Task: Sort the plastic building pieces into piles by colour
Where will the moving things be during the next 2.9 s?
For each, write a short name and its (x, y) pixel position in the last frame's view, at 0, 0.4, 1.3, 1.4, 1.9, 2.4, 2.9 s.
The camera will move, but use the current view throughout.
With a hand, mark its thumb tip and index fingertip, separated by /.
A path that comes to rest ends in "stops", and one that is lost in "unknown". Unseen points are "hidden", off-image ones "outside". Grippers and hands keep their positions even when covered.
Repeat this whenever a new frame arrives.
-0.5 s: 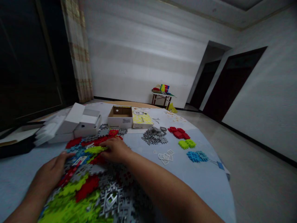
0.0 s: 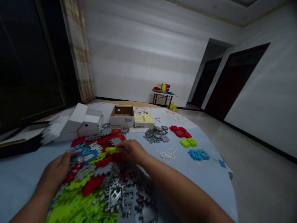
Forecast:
lime green plastic piece: (112, 150) (132, 149) (186, 136) (187, 141) hidden hidden hidden
grey ring gear: hidden hidden (146, 159) (146, 159) (146, 159) (144, 157) (162, 133)
right hand: (120, 150)/(115, 149) (138, 155)/(135, 154) (192, 140)/(188, 138) (194, 142)/(188, 139) (171, 145)/(167, 141) (152, 162)/(146, 160) (162, 136)/(163, 131)

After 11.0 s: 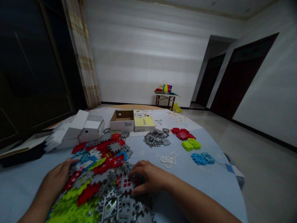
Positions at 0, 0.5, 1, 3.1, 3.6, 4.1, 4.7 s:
grey window tile: (126, 183) (134, 166) (153, 139) hidden hidden hidden hidden
red gear piece: hidden (134, 179) (134, 179) (185, 132) (183, 131) hidden hidden
grey square tile: hidden hidden hidden hidden hidden (155, 190) (144, 180)
right hand: (133, 199)/(128, 178) (141, 162)/(141, 170) (159, 138)/(157, 140) (191, 132)/(194, 127) (182, 137)/(180, 136) (159, 151)/(157, 149) (148, 197)/(140, 173)

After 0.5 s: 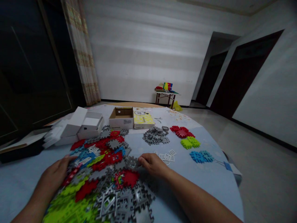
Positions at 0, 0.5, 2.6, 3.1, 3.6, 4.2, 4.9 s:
grey window tile: (133, 163) (152, 137) hidden hidden hidden hidden hidden
red gear piece: (130, 178) (130, 178) (184, 130) (182, 129) hidden hidden hidden
grey square tile: hidden hidden hidden hidden (153, 187) (142, 177) (152, 147)
right hand: (139, 159)/(139, 168) (158, 136)/(156, 138) (191, 130)/(193, 126) (181, 135)/(179, 134) (158, 149)/(155, 147) (146, 194)/(139, 171) (152, 146)/(152, 143)

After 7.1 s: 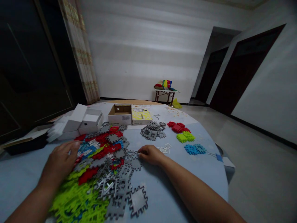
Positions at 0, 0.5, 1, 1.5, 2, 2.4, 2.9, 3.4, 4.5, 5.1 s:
grey lattice tile: (132, 155) (138, 142) (143, 130) (148, 120) hidden hidden hidden hidden hidden hidden
grey triangle piece: (132, 153) (132, 153) (132, 153) (132, 153) (132, 153) (132, 153) (134, 152) (135, 150) (139, 132) (139, 132)
left hand: (80, 146)/(82, 144) (138, 162)/(137, 161) (140, 165)/(138, 167) (148, 121)/(145, 123) (140, 130)/(139, 131) (130, 151)/(130, 149) (132, 156)/(132, 153) (134, 147)/(133, 149) (137, 130)/(134, 131) (124, 160)/(125, 158)
right hand: (141, 155)/(138, 154) (152, 151)/(149, 151) (157, 150)/(153, 151) (157, 152)/(153, 153) (157, 153)/(152, 153) (156, 154)/(152, 154) (156, 154)/(152, 155) (156, 155)/(152, 155) (157, 153)/(153, 153) (156, 155)/(152, 156)

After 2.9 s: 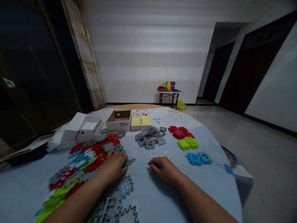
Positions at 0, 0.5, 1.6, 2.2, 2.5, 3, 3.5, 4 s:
grey triangle piece: (129, 162) (130, 161) (135, 140) stops
solid grey square tile: hidden hidden hidden (120, 165) (113, 165) (129, 148) (145, 135) (145, 135)
left hand: (126, 168)/(127, 164) (128, 159)/(128, 160) (131, 139)/(130, 139) (117, 173)/(118, 171) (117, 164)/(118, 164) (128, 143)/(125, 147) (127, 137)/(126, 138) (116, 151)/(122, 149)
right hand: (152, 166)/(148, 167) (152, 167)/(148, 167) (153, 165)/(150, 165) (153, 168)/(149, 168) (153, 168)/(148, 167) (150, 173)/(147, 174) stops

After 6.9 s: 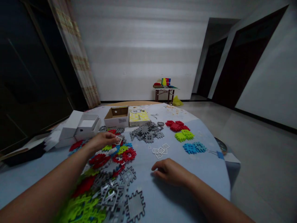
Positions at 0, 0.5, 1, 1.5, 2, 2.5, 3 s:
small white window frame: (119, 141) (137, 129) hidden hidden hidden hidden hidden
small white window frame: hidden hidden hidden (96, 152) (115, 146) (135, 140) (152, 139)
left hand: (121, 140)/(119, 141) (138, 131)/(135, 131) (95, 149)/(95, 148) (97, 151)/(98, 152) unknown

